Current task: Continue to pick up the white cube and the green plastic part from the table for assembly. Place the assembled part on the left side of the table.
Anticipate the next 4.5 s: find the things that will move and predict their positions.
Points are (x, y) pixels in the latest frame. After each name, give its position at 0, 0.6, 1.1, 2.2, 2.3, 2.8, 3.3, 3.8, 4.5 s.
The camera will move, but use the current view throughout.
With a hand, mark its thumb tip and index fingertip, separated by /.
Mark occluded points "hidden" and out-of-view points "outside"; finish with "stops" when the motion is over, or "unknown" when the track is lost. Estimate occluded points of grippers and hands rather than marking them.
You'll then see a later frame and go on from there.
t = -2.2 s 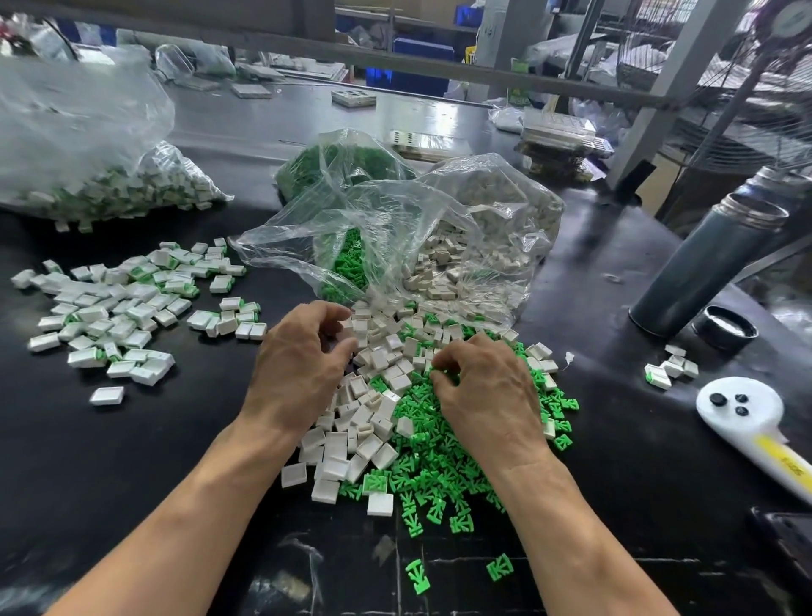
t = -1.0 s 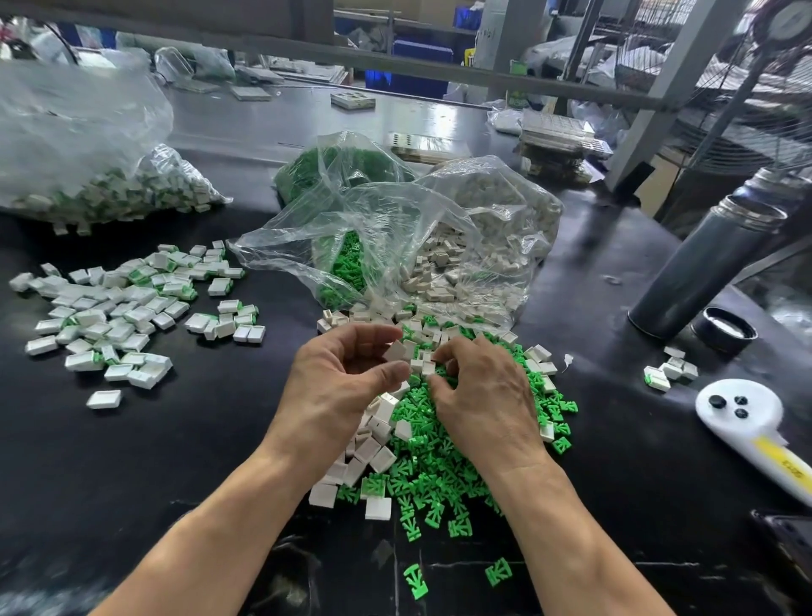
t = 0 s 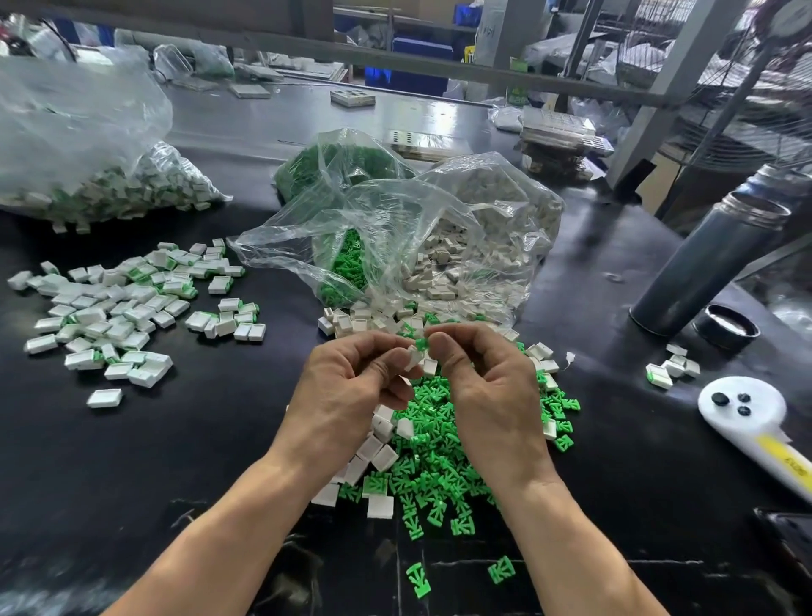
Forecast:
white plastic cube: (412, 359) (410, 364) (409, 371) (424, 352) (430, 359) (440, 353) (436, 348) (416, 347) (380, 353)
green plastic clip: (421, 343) (417, 358) (416, 374) (434, 346) (439, 355) (440, 350) (442, 344) (419, 341) hidden
left hand: (402, 353)/(416, 352) (398, 370)/(423, 348) (387, 381)/(422, 354) (428, 357)/(427, 350) (436, 363)/(438, 357) (448, 360)/(448, 354) (443, 353)/(441, 347) (424, 358)/(416, 340) (396, 360)/(390, 350)
right hand: (436, 334)/(428, 333) (425, 347)/(420, 348) (419, 354)/(415, 363) (457, 316)/(407, 377) (451, 319)/(397, 369) (460, 325)/(404, 351) (459, 314)/(401, 343) (427, 335)/(423, 348) (436, 337)/(434, 348)

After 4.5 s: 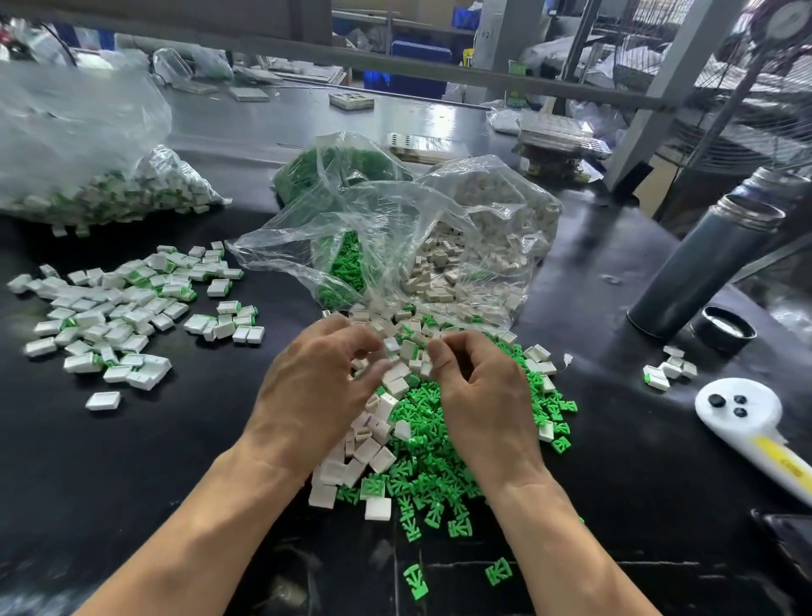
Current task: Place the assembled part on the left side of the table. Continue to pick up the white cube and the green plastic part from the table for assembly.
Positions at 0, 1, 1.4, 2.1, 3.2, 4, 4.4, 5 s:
white plastic cube: (377, 356) (257, 332) stops
white plastic cube: hidden hidden hidden hidden hidden (404, 355) (390, 336) (398, 341)
left hand: (392, 362)/(387, 352) (351, 364)/(338, 353) (350, 357)/(335, 362) (351, 354)/(344, 347) (370, 349)/(366, 348) (409, 366)/(408, 351) (398, 343)/(400, 322) (393, 339)/(395, 335)
right hand: (432, 339)/(431, 350) (422, 376)/(430, 362) (409, 369)/(410, 359) (412, 350)/(418, 334) (415, 419)/(415, 384) (427, 353)/(423, 332) (434, 347)/(432, 340) (435, 343)/(431, 324)

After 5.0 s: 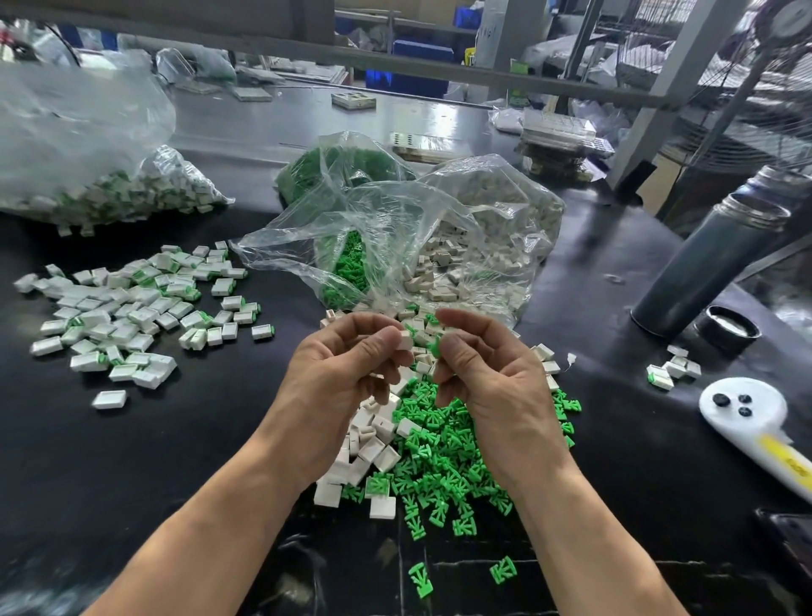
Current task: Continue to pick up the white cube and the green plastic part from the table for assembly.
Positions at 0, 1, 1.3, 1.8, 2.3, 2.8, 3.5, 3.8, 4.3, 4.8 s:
white plastic cube: (402, 340) (408, 350) (411, 352) (410, 364) (410, 368) (424, 354) (434, 368) stops
green plastic clip: (434, 345) (428, 346) (426, 346) (425, 354) (430, 349) (435, 344) (446, 360) stops
left hand: (398, 338)/(400, 334) (413, 362)/(417, 339) (410, 365)/(418, 342) (402, 376)/(420, 353) (397, 374)/(422, 352) (412, 349)/(430, 351) (423, 355)/(438, 366) (431, 352)/(445, 363) (429, 357)/(443, 365) (426, 352)/(439, 366)
right hand: (440, 342)/(436, 323) (426, 355)/(425, 348) (430, 353)/(426, 350) (424, 361)/(421, 373) (423, 365)/(422, 378) (471, 310)/(407, 377) (464, 321)/(406, 395) (459, 322)/(407, 374) (446, 329)/(398, 378) (450, 320)/(399, 383)

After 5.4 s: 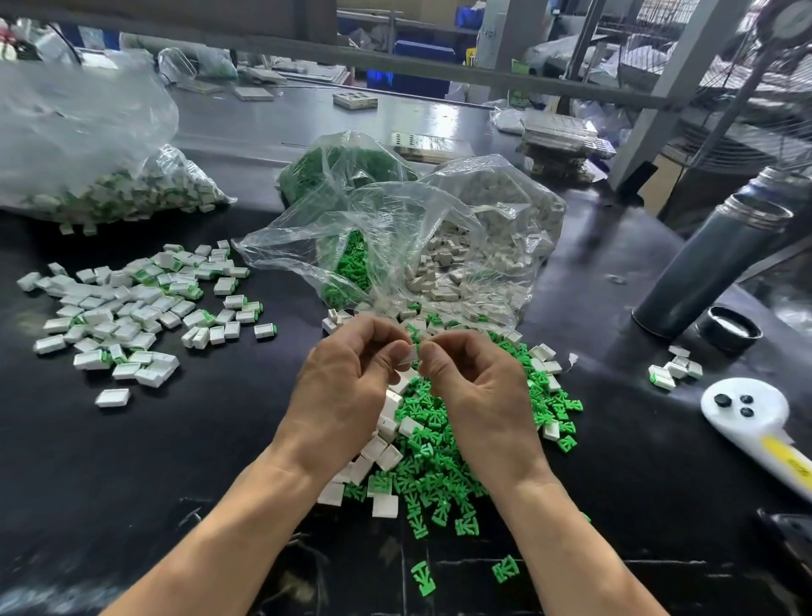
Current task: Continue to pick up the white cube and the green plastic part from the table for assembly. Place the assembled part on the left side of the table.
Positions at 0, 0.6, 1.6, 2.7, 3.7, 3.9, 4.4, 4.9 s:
white plastic cube: (411, 356) (415, 353) (415, 365) (256, 341) stops
green plastic clip: (417, 348) hidden hidden hidden (268, 340) stops
white plastic cube: hidden hidden hidden hidden hidden (375, 344) (404, 353) (408, 362)
left hand: (403, 345)/(410, 346) (413, 352)/(414, 346) (428, 369)/(420, 354) (347, 355)/(340, 358) (367, 351)/(362, 352) (384, 359)/(381, 335) (411, 366)/(410, 343) (418, 373)/(418, 350)
right hand: (420, 347)/(420, 350) (425, 346)/(422, 359) (430, 345)/(426, 362) (457, 364)/(458, 365) (415, 362)/(418, 355) (426, 365)/(426, 359) (426, 344)/(427, 345) (429, 347)/(434, 353)

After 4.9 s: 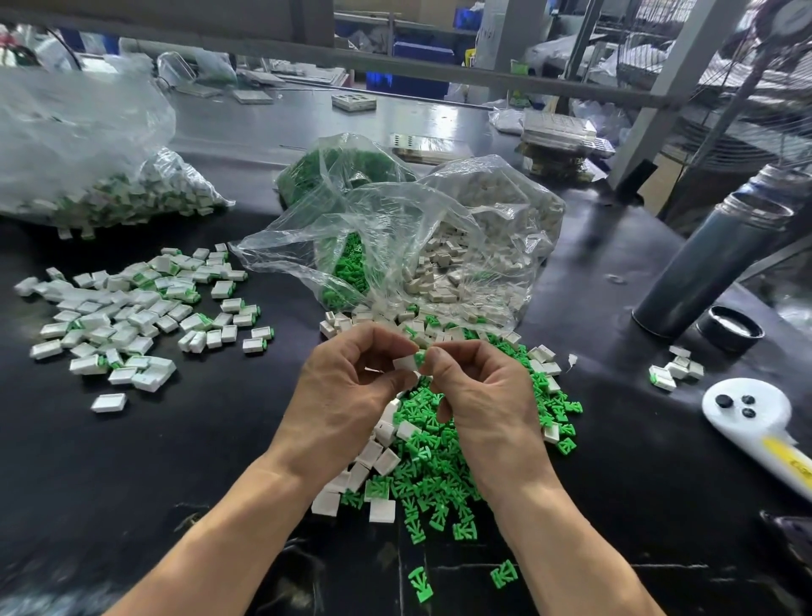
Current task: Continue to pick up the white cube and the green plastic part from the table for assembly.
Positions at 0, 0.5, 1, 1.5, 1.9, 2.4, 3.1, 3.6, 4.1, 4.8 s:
white plastic cube: (405, 365) (400, 366) (412, 364) (403, 360) (408, 361) (409, 362) (425, 364) (430, 367) (432, 366) hidden
green plastic clip: (420, 357) (412, 361) (420, 358) (413, 357) (419, 357) (419, 359) (440, 363) (442, 365) stops
left hand: (415, 376)/(415, 353) (416, 374)/(411, 358) (405, 368)/(415, 351) (396, 367)/(404, 355) (409, 368)/(413, 358) (408, 369)/(413, 359) (429, 365)/(432, 362) (438, 368)/(439, 368) stops
right hand: (426, 349)/(431, 356) (419, 356)/(417, 360) (418, 363)/(421, 370) (407, 368)/(412, 369) (417, 367)/(417, 369) (414, 367)/(414, 369) (450, 324)/(394, 382) (445, 325)/(411, 380) (456, 328)/(417, 399) (452, 328)/(409, 382)

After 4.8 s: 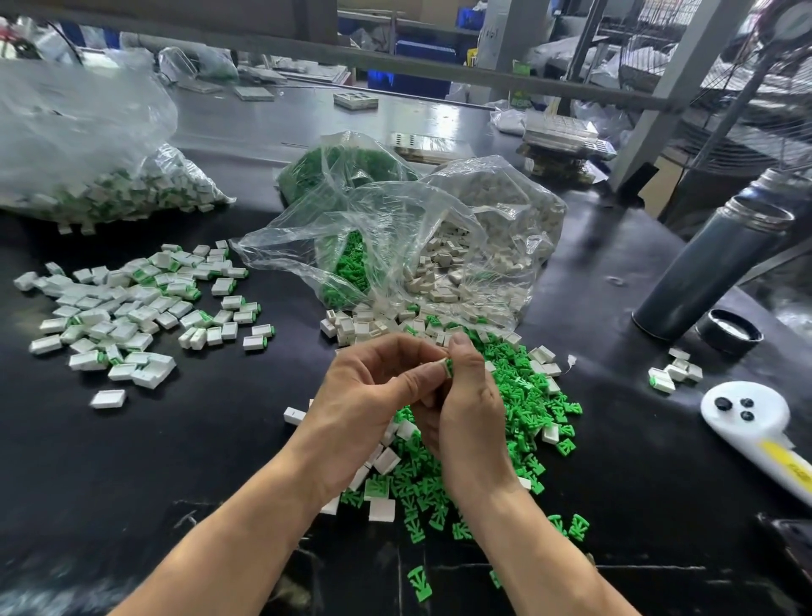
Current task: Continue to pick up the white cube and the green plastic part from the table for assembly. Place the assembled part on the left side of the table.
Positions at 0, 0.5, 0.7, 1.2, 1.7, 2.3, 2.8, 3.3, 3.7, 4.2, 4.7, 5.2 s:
white plastic cube: hidden hidden hidden hidden (410, 351) (353, 354) (305, 352) (258, 350) stops
green plastic clip: (448, 366) (448, 359) (448, 357) (431, 351) (415, 346) hidden hidden (268, 346) stops
white plastic cube: hidden hidden hidden hidden hidden hidden hidden hidden hidden (378, 353) (404, 353) (405, 353)
left hand: (440, 370)/(444, 368) (448, 367)/(450, 365) (445, 365)/(448, 361) (448, 365)/(449, 362) (422, 358)/(415, 340) (368, 351)/(363, 344) (308, 343)/(303, 337) (361, 370)/(357, 372) (367, 375)/(356, 383) (388, 359)/(376, 352) (409, 355)/(409, 349) (408, 359)/(410, 347)
right hand: (454, 328)/(411, 382) (456, 334)/(400, 365) (456, 332)/(398, 343) (454, 324)/(399, 367) (422, 345)/(420, 350) (428, 377)/(440, 371) (442, 377)/(440, 371) (452, 360)/(445, 343) (441, 368)/(436, 346) (442, 348)/(444, 348) (436, 348)/(434, 343) (426, 353)/(430, 352)

